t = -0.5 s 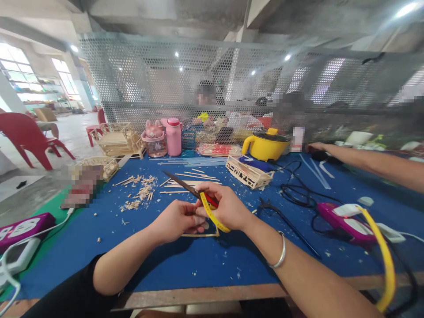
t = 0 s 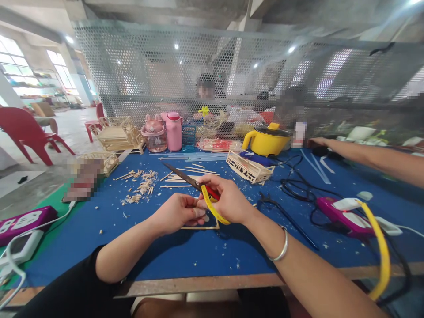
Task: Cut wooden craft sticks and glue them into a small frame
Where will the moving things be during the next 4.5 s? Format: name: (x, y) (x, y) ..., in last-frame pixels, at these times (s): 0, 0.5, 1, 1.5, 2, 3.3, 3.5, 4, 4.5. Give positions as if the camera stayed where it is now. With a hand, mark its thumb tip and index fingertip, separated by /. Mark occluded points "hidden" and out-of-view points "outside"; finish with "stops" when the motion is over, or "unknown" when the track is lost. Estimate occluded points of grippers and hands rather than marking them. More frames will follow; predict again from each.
scissors with red and yellow handles: (202, 188) (221, 182) (211, 186) (205, 192) (226, 176) (235, 186) stops
bunch of short wooden sticks: (201, 203) (210, 205) (206, 210) (204, 213) (194, 195) (194, 196) (195, 195) (194, 194) (195, 197)
left hand: (212, 211)/(210, 215) (213, 224)/(216, 218) (212, 206)/(214, 210) (215, 213)/(213, 212) (205, 197)/(207, 197) (205, 201)/(214, 196) (205, 200)/(213, 194) (202, 199)/(207, 196) (205, 202)/(212, 203)
right hand: (198, 205)/(196, 185) (208, 198)/(207, 179) (204, 208)/(199, 182) (199, 205)/(196, 184) (222, 183)/(224, 171) (191, 208)/(186, 191) (194, 204)/(186, 189) (193, 206)/(189, 186) (193, 209)/(189, 193)

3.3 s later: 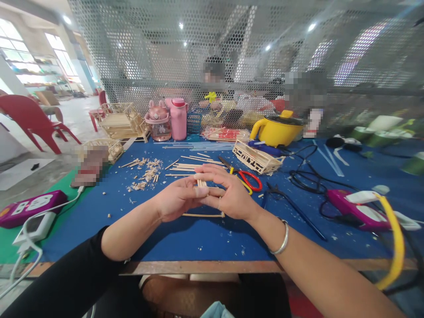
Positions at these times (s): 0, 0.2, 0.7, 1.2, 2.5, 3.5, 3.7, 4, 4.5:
left hand: (214, 189)/(222, 184) (213, 188)/(221, 182) (210, 188)/(215, 185) (212, 190)/(220, 191) (210, 181)/(196, 159) (210, 183)/(205, 167) (209, 182)/(205, 168) (206, 181)/(205, 167) (208, 185)/(208, 169)

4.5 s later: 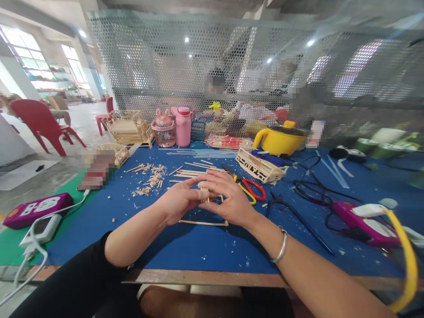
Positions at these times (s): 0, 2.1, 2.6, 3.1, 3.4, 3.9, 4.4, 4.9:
scissors with red and yellow handles: (246, 185) hidden (242, 231) (266, 209) (269, 213) (250, 192) (226, 181) (232, 190)
bunch of short wooden sticks: (204, 194) (185, 170) (198, 171) (227, 201) (228, 203) (227, 208) (214, 197) (203, 187)
left hand: (213, 193)/(213, 177) (183, 165)/(176, 156) (194, 170)/(183, 158) (224, 199)/(211, 182) (225, 204)/(211, 187) (232, 212)/(233, 208) (225, 202)/(223, 211) (212, 192)/(214, 196)

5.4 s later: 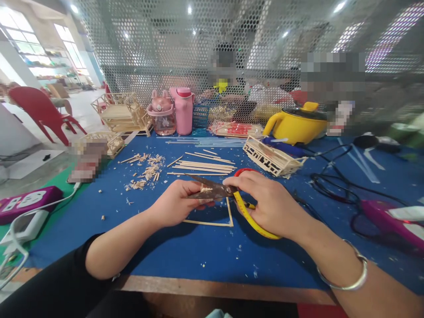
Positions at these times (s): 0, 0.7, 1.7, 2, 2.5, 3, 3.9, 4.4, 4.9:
scissors with red and yellow handles: (237, 193) (236, 193) (236, 193) (236, 194) (237, 195) (237, 196) (248, 180) (243, 188) (243, 186)
bunch of short wooden sticks: (207, 189) (207, 189) (207, 191) (207, 192) (209, 194) (207, 193) (230, 197) (228, 213) (233, 217)
left hand: (213, 201)/(218, 200) (211, 195)/(215, 203) (214, 198)/(217, 206) (215, 197)/(217, 206) (215, 202)/(220, 208) (216, 202)/(221, 207) (245, 207)/(243, 212) (245, 218)/(245, 225) (238, 212)/(241, 197)
right hand: (242, 198)/(224, 185) (240, 201)/(222, 183) (243, 199)/(224, 182) (242, 200)/(224, 182) (244, 198)/(224, 183) (245, 199)/(225, 187) (230, 196)/(234, 175) (228, 209)/(227, 183) (228, 205)/(227, 183)

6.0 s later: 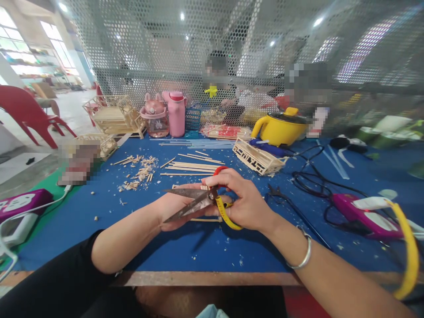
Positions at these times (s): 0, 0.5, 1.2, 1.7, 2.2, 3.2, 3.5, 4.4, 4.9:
scissors with red and yellow handles: (213, 197) (208, 200) (214, 191) (214, 195) (211, 199) (222, 179) (241, 166) (247, 182) (247, 182)
bunch of short wooden sticks: (205, 188) (203, 189) (211, 198) (209, 200) (206, 205) (196, 177) (181, 159) (169, 179) (187, 182)
left hand: (219, 193)/(222, 191) (214, 194)/(219, 193) (216, 199)/(220, 187) (214, 194)/(215, 194) (216, 201)/(214, 200) (203, 174)/(208, 178) (187, 159)/(189, 163) (175, 182)/(172, 184) (191, 186)/(189, 191)
right hand: (207, 205)/(206, 185) (206, 207)/(204, 191) (205, 203)/(209, 182) (205, 205)/(209, 184) (202, 208)/(204, 189) (209, 190)/(215, 175) (227, 177)/(234, 167) (205, 189)/(205, 189) (193, 185)/(192, 182)

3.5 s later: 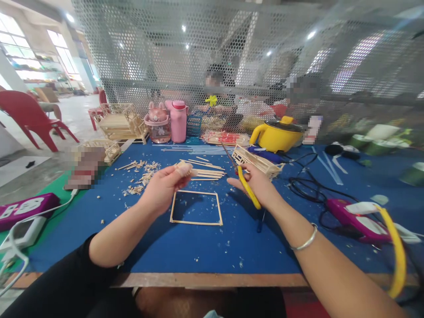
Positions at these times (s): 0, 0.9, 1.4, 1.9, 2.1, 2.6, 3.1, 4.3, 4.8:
scissors with red and yellow handles: (240, 173) (246, 188) stops
bunch of short wooden sticks: (185, 166) (173, 185) (190, 188) (174, 175) (178, 178) (187, 184) stops
single short wooden stick: hidden hidden hidden (206, 184) (214, 178) (213, 190) (202, 190) (182, 189) (183, 188)
rectangular wooden stick frame: (196, 208) (196, 208) (196, 208) (196, 208) (196, 208) (196, 208) (206, 213) stops
left hand: (191, 166)/(192, 169) (178, 188)/(175, 189) (193, 192)/(192, 196) (178, 180)/(179, 176) (181, 181)/(187, 181) (179, 181)/(178, 179) (180, 188)/(182, 189) (182, 195)/(181, 196) (182, 194)/(181, 197)
right hand: (228, 183)/(233, 173) (207, 194)/(206, 194) (195, 190)/(194, 188) (208, 179)/(208, 184) (217, 175)/(217, 180) (214, 186)/(215, 189) (204, 185)/(203, 189) (183, 190)/(179, 193) (189, 195)/(182, 190)

